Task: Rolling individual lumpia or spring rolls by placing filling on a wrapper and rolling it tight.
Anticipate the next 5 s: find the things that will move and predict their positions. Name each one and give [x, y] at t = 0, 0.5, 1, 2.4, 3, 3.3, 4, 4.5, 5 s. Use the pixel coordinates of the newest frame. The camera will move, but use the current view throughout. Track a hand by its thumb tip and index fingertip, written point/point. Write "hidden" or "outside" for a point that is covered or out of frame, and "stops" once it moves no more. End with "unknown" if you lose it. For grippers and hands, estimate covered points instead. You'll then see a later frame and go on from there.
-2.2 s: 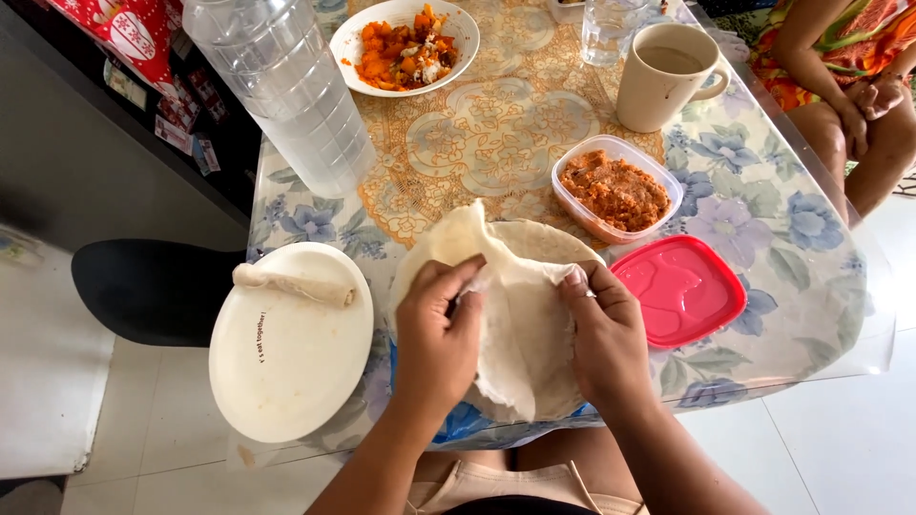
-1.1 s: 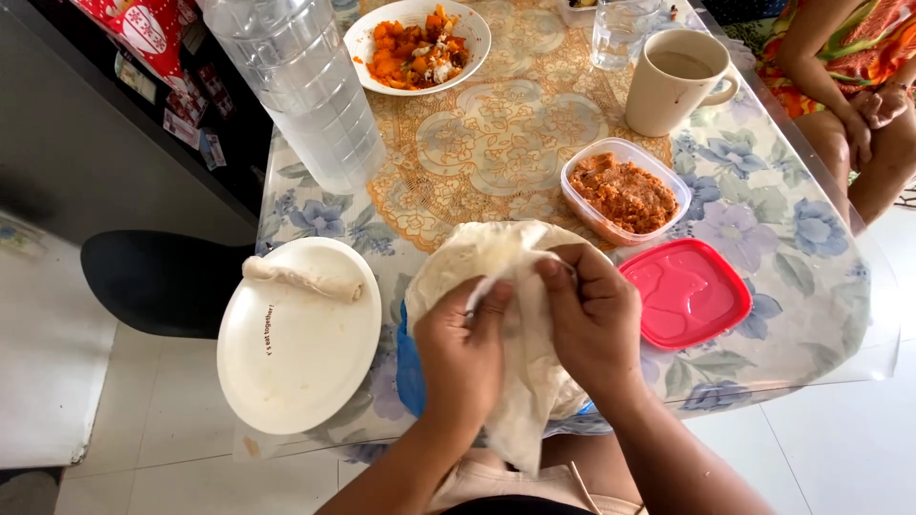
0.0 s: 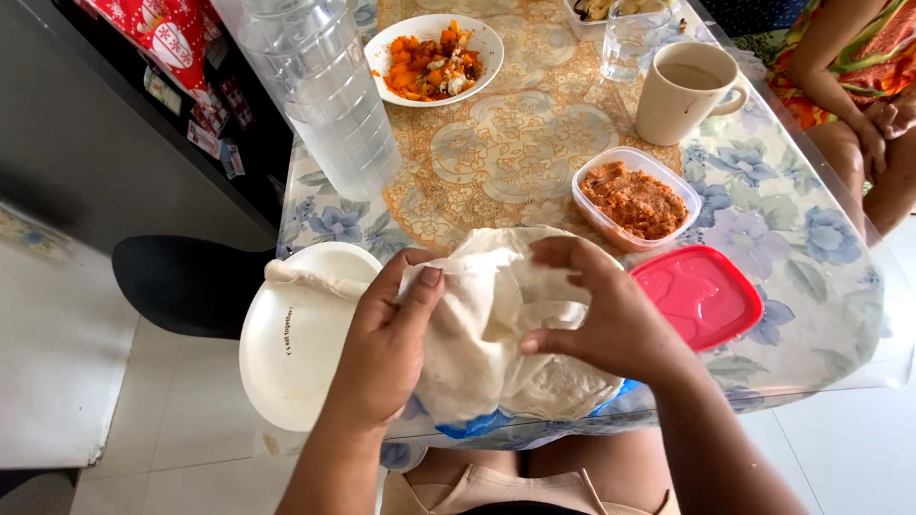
thin white lumpia wrapper: [465, 329] [479, 315] [242, 294] [468, 288] [521, 325] [526, 295] [510, 285] [505, 282] [500, 279]
thin white lumpia wrapper: [537, 300] [532, 365] [592, 250] stops
left hand: [437, 278]/[453, 270] [501, 334]/[463, 240] [86, 281]/[115, 257] [401, 213]/[466, 210] [421, 237]/[432, 230] [532, 308]/[519, 295] [562, 321]/[557, 324] [554, 323]/[551, 321] [543, 311]/[545, 313]
right hand: [523, 332]/[542, 244] [503, 258]/[513, 264] [685, 169]/[664, 178] [606, 307]/[622, 238] [586, 331]/[578, 302] [599, 311]/[580, 303] [576, 318]/[568, 321] [574, 317]/[572, 326] [545, 321]/[569, 308]

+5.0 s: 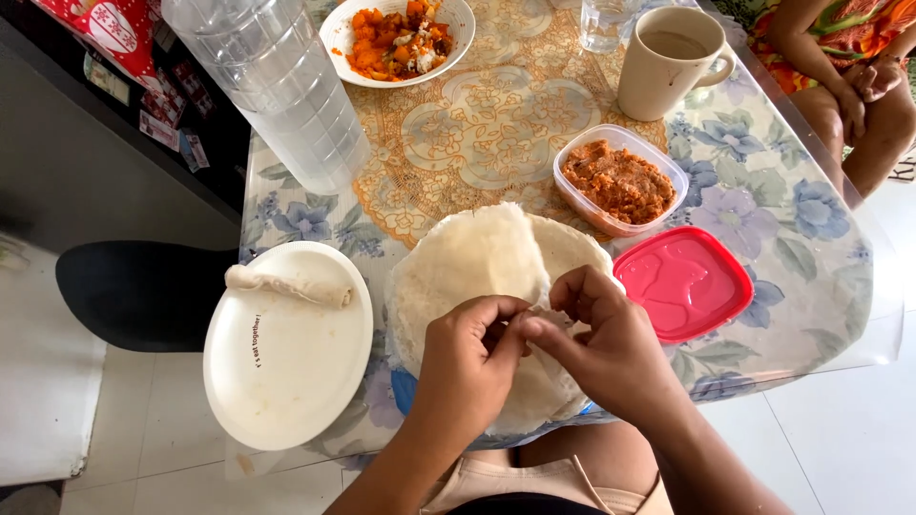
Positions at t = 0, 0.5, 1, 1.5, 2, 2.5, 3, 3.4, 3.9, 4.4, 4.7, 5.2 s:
thin white lumpia wrapper: [479, 279] [514, 324] [496, 342] [497, 341] [454, 300] [484, 327] [452, 327] [486, 318] [460, 315] [391, 306] [257, 294] [29, 429]
thin white lumpia wrapper: hidden hidden hidden hidden [551, 290] [560, 301] [536, 323] [532, 305] [528, 320] [553, 311] [566, 279] [693, 295]
left hand: [526, 314]/[529, 315] [512, 325]/[513, 324] [486, 299]/[488, 286] [448, 276]/[462, 280] [378, 274]/[400, 274] [435, 333]/[451, 277] [391, 263]/[388, 243] [484, 299]/[477, 289] [433, 286]/[413, 262] [304, 261]/[292, 254] [96, 278]/[88, 277] outside
right hand: [529, 322]/[554, 305] [535, 287]/[533, 275] [510, 272]/[518, 286] [527, 268]/[529, 302] [605, 231]/[592, 252] [546, 320]/[531, 288] [568, 274]/[583, 254] [508, 326]/[541, 319] [553, 270]/[594, 295] [582, 274]/[571, 268] [643, 240]/[624, 240] [715, 240]/[678, 238]

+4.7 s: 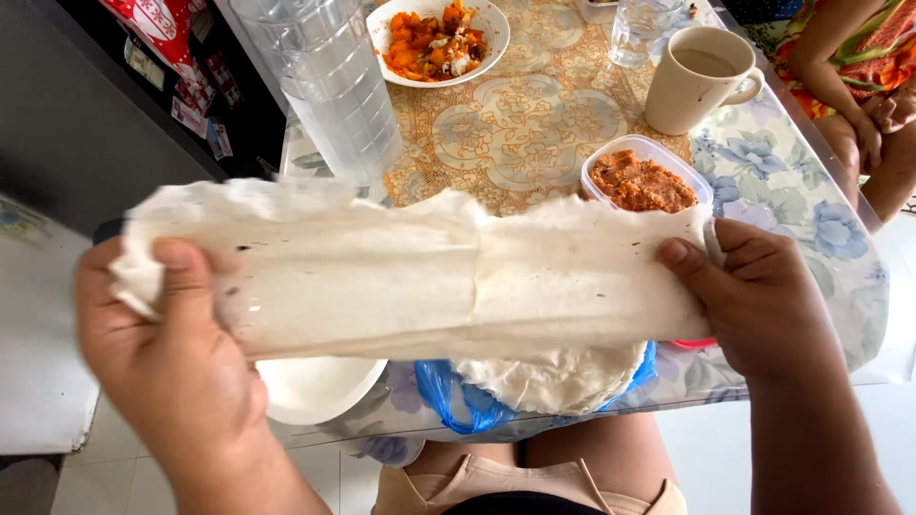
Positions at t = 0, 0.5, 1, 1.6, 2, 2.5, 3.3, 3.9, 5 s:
thin white lumpia wrapper: [308, 272] [77, 392] [187, 382] [520, 243] [600, 158] [535, 307] [535, 316] stops
thin white lumpia wrapper: [594, 279] [717, 299] [541, 315] [557, 354] [557, 354] hidden hidden hidden hidden
left hand: [171, 245]/[160, 244] [15, 385]/[24, 381] [116, 327]/[120, 326] [484, 194]/[455, 205] [519, 90]/[505, 81] [429, 340]/[443, 331] [466, 376]/[478, 358] [458, 376]/[472, 357] [482, 359]/[491, 342]
right hand: [671, 244]/[651, 244] [741, 247]/[703, 245] [620, 300]/[611, 261] [593, 248]/[584, 223] [691, 109]/[658, 89] [544, 414]/[547, 382] [604, 232]/[603, 196] [613, 204]/[611, 162] [655, 208]/[636, 191]

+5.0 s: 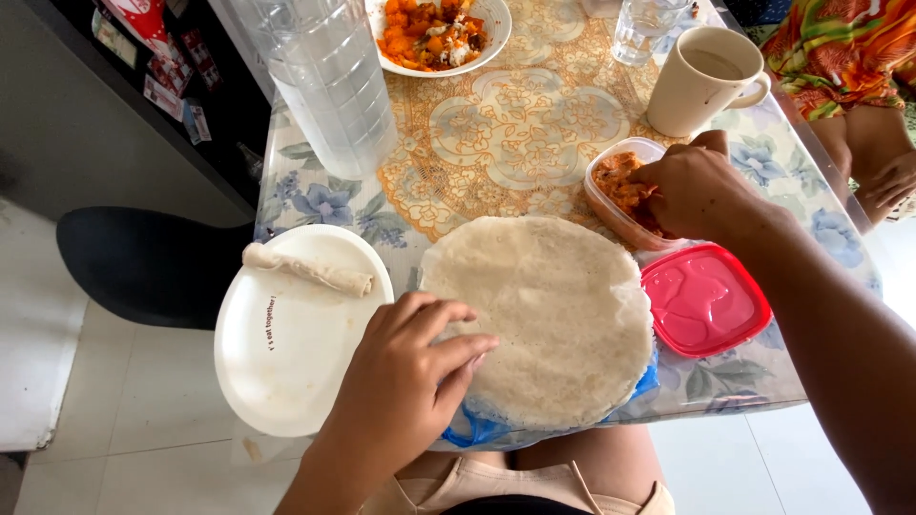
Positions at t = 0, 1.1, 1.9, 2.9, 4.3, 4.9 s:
portion of orange meat filling: hidden hidden hidden [629, 191] [649, 165] [519, 360]
left hand: [478, 363]/[488, 345] [481, 345]/[497, 319] [477, 348]/[490, 323] [466, 347]/[482, 324] [466, 354]/[479, 329] [492, 366]/[496, 333]
right hand: [651, 205]/[633, 186] [662, 192]/[640, 162] [661, 195]/[653, 187] [627, 198]/[610, 177] [662, 177]/[644, 160] [535, 373]/[522, 347]

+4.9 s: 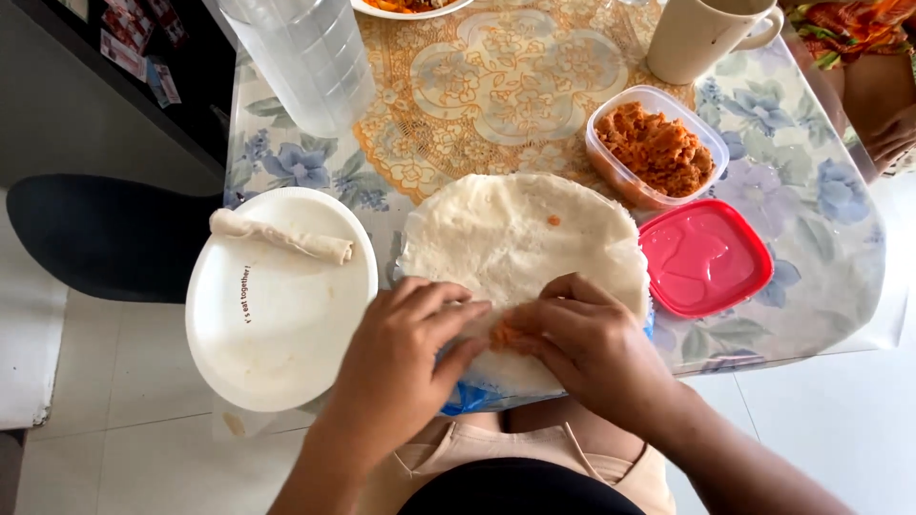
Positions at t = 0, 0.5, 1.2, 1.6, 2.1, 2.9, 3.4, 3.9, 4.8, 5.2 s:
portion of orange meat filling: [507, 335] [532, 339] [542, 337] [551, 338] [545, 329] [532, 342] [532, 342] [532, 342] [496, 337] [532, 335]
left hand: [478, 342]/[483, 306] [525, 360]/[526, 317] [529, 341]/[527, 321] [537, 344]/[536, 318] [541, 349]/[548, 301] [504, 361]/[521, 301] [477, 342]/[471, 281] [474, 345]/[474, 288] [455, 345]/[457, 314] [496, 349]/[506, 309]
right hand: [524, 347]/[510, 320] [541, 366]/[534, 313] [562, 347]/[559, 321] [559, 356]/[555, 320] [562, 346]/[558, 322] [684, 143]/[674, 132] [683, 146]/[665, 119] [663, 143]/[680, 128] [485, 359]/[482, 318] [568, 354]/[558, 321]

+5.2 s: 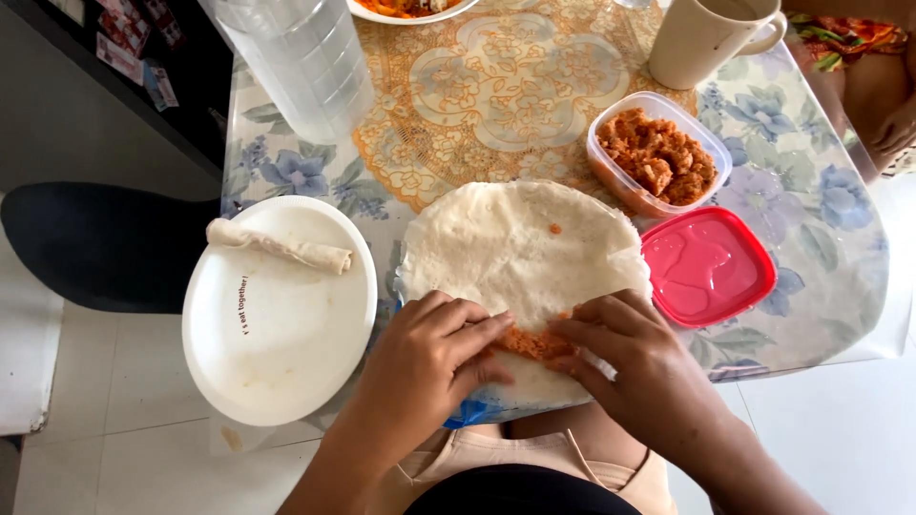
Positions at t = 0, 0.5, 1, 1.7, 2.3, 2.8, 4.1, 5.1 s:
thin white lumpia wrapper: [524, 283] [524, 283] [524, 283] [524, 283] [516, 293] [502, 294] [517, 278] [514, 276]
portion of orange meat filling: [530, 343] [535, 349] [557, 347] [515, 346] [515, 346] [515, 346] [517, 322] hidden
left hand: [494, 358]/[503, 317] [523, 358]/[528, 334] [554, 360]/[562, 330] [441, 302]/[436, 291] [421, 273]/[407, 278] [417, 280]/[401, 239] [468, 304]/[469, 286] [470, 281]/[481, 260]
right hand: [566, 362]/[557, 328] [549, 362]/[544, 339] [593, 363]/[584, 352] [619, 320]/[605, 302] [608, 265]/[617, 260] [580, 275]/[590, 259] [576, 319]/[580, 309] [563, 297]/[551, 285]

